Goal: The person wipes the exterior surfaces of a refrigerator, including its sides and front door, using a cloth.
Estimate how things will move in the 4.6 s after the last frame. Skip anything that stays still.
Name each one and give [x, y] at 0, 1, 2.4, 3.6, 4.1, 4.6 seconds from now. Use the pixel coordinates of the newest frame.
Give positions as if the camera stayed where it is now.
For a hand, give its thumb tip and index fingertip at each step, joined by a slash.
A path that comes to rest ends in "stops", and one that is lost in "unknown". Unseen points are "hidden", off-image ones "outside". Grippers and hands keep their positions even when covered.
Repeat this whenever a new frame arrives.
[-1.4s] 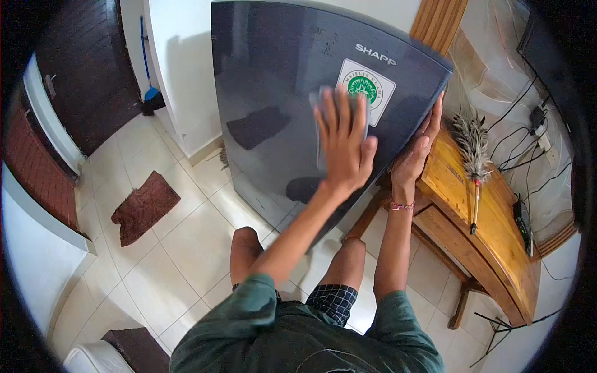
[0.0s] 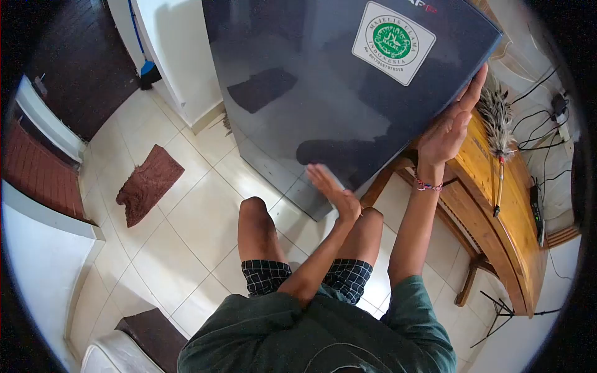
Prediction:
grey cleaning cloth: [322, 182] [299, 120] [291, 134] [283, 132] [268, 93] [277, 137]
left hand: [348, 191]/[317, 163] [329, 136]/[294, 104] [308, 132]/[281, 117] [310, 132]/[281, 118] [314, 99]/[274, 69] [296, 142]/[275, 126]
right hand: [471, 112]/[484, 66] [462, 105]/[482, 65] [463, 107]/[482, 63] unknown

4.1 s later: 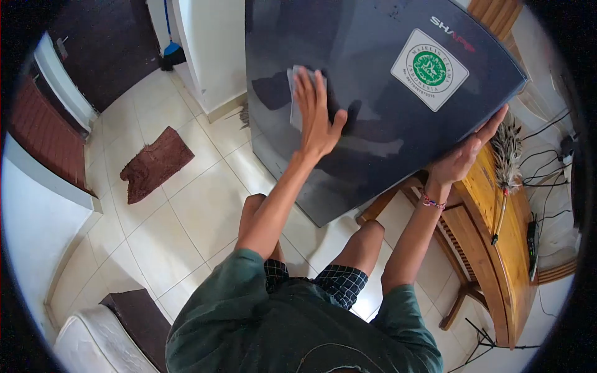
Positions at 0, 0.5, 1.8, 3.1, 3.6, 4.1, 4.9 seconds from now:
grey cleaning cloth: [302, 95] [300, 138] [286, 140] [292, 87] [257, 45] [295, 80] [255, 95]
left hand: [346, 108]/[311, 73] [317, 146]/[298, 127] [287, 136]/[276, 127] [305, 91]/[290, 76] [261, 44]/[251, 38] [311, 88]/[293, 68] [256, 90]/[247, 86]

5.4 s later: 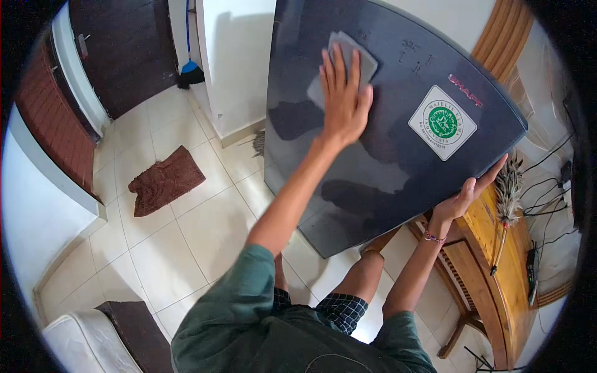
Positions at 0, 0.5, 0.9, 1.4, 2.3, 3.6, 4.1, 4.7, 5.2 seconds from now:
grey cleaning cloth: [343, 67] [279, 42] [269, 117] [263, 157] [295, 197] [280, 128] [273, 186] [278, 186] [312, 149]
left hand: [372, 87]/[352, 51] [286, 40]/[275, 30] [270, 116]/[263, 109] [263, 153]/[261, 148] [294, 194]/[288, 191] [287, 131]/[280, 118] [270, 183]/[273, 181] [276, 181]/[279, 180] [325, 163]/[316, 143]
right hand: [475, 175]/[503, 152] [477, 175]/[504, 155] [484, 180]/[507, 164] [485, 183]/[500, 169] [414, 192]/[431, 182] [413, 191]/[416, 178] [414, 191]/[419, 179] [417, 191]/[421, 180] [415, 198]/[418, 189]

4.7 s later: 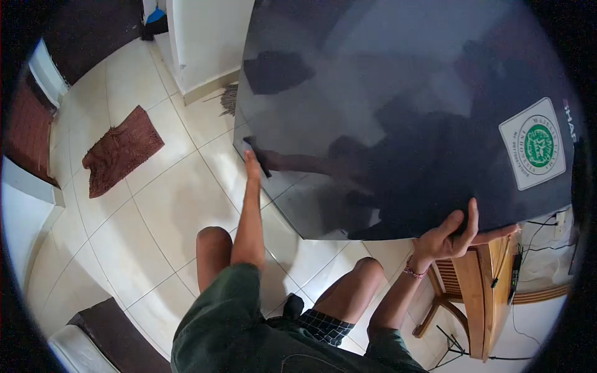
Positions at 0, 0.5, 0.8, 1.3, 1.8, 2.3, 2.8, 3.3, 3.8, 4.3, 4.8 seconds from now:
grey cleaning cloth: [250, 153] [314, 117] [284, 134] [277, 155] [277, 134] [273, 188] [363, 142] [287, 173] [309, 178] [305, 160] [317, 160]
left hand: [248, 148]/[252, 145] [335, 144]/[319, 108] [293, 147]/[278, 130] [284, 157]/[274, 149] [283, 148]/[275, 136] [264, 179]/[277, 176] [383, 174]/[366, 131] [290, 174]/[285, 166] [320, 194]/[310, 172] [316, 176]/[305, 156] [325, 180]/[312, 156]
right hand: [466, 210]/[474, 197] [452, 210]/[459, 200] [454, 208]/[463, 197] [450, 207]/[458, 198] [455, 208]/[462, 199] [453, 208]/[460, 201] [454, 207]/[460, 199] [457, 208]/[465, 200] stops

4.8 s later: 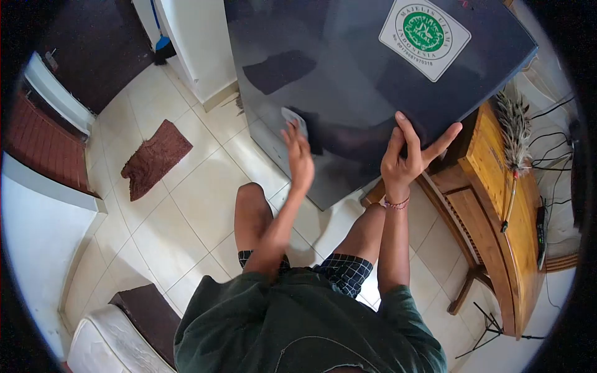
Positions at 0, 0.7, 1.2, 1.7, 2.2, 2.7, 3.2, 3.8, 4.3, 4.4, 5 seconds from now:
grey cleaning cloth: [295, 124] [295, 175] [297, 177] [338, 150] [299, 171] [297, 182] [347, 151] [302, 177] [300, 185] [307, 188] [344, 164]
left hand: [301, 136]/[293, 123] [295, 171]/[289, 168] [294, 174]/[296, 172] [353, 165]/[356, 141] [301, 173]/[296, 171] [293, 174]/[308, 170] [359, 172]/[343, 152] [300, 176]/[305, 173] [296, 174]/[310, 168] [301, 178]/[314, 172] [323, 135]/[357, 138]
right hand: [399, 129]/[397, 116] [405, 131]/[401, 120] [407, 135]/[409, 123] [397, 130]/[395, 120] stops

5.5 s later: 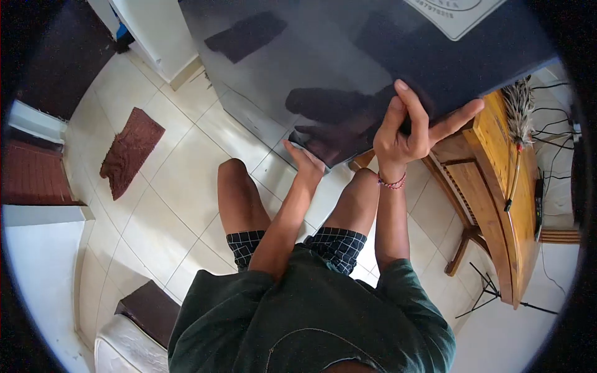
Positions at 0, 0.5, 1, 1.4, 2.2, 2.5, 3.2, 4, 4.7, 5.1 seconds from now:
grey cleaning cloth: [308, 155] [300, 162] [298, 169] [311, 165] [333, 153] [324, 162] [302, 171] [314, 161] [353, 146] [366, 143]
left hand: [284, 137]/[315, 125] [280, 151]/[302, 142] [280, 159]/[302, 147] [289, 148]/[316, 139] [301, 142]/[337, 144] [298, 151]/[329, 146] [288, 152]/[304, 153] [299, 150]/[318, 146] [321, 124]/[365, 130] [305, 115]/[350, 141]
right hand: [398, 95]/[394, 86] [394, 96]/[392, 86] [400, 101]/[399, 91] [402, 99]/[396, 86] [390, 106]/[393, 96] [394, 102]/[384, 94] [389, 107]/[381, 100] [391, 105]/[385, 98] [419, 160]/[460, 159] [344, 177]/[366, 159]

